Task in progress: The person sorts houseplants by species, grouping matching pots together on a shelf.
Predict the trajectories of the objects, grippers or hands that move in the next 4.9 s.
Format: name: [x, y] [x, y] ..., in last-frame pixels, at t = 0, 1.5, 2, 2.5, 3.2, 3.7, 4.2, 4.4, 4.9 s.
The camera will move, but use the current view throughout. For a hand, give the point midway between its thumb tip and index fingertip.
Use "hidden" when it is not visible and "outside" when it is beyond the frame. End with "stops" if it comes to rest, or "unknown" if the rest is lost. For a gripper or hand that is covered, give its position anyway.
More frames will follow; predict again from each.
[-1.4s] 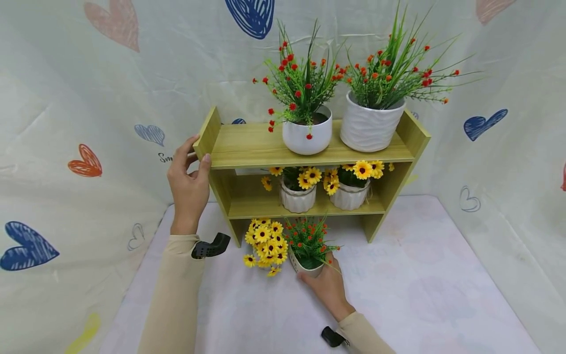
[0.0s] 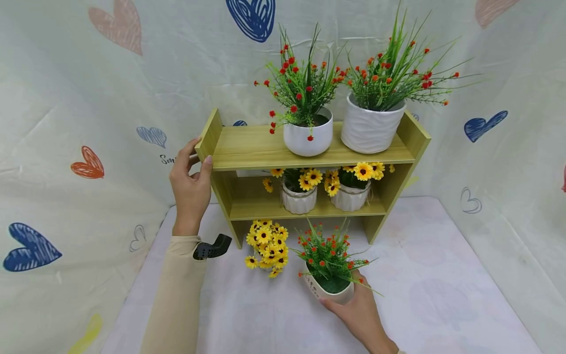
cream pot with orange-flowered grass: [329, 272] [341, 268] [345, 261] [343, 254] [335, 259] [336, 270] [339, 281] [342, 286] [342, 291]
right hand: [328, 285] [343, 282] [343, 271] [339, 262] [333, 271] [336, 283] [342, 296] [345, 301] [347, 304]

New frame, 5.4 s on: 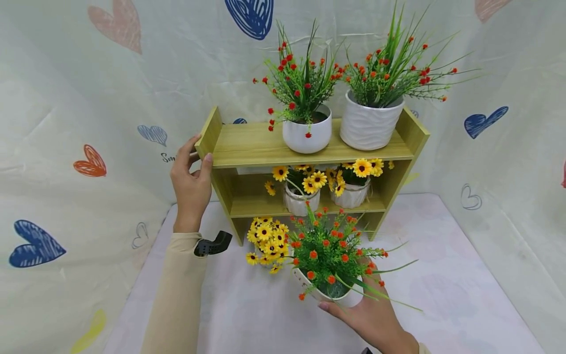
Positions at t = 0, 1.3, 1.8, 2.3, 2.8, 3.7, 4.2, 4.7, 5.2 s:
cream pot with orange-flowered grass: [329, 268] [256, 161] [235, 133] [229, 122] stops
right hand: [337, 278] [260, 180] [238, 154] [232, 137] [234, 134] [295, 225] [299, 256] [284, 256] [266, 250]

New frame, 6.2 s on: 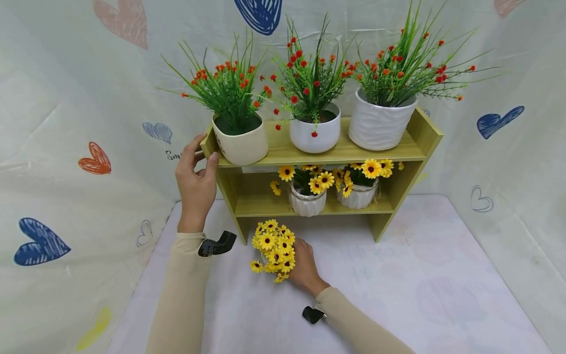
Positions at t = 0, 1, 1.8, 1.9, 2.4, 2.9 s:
small pot with dense yellow sunflowers: [274, 251] [277, 249] [257, 210] [253, 206] [249, 195] hidden
right hand: [276, 251] [278, 240] [259, 208] [257, 206] [253, 204] unknown

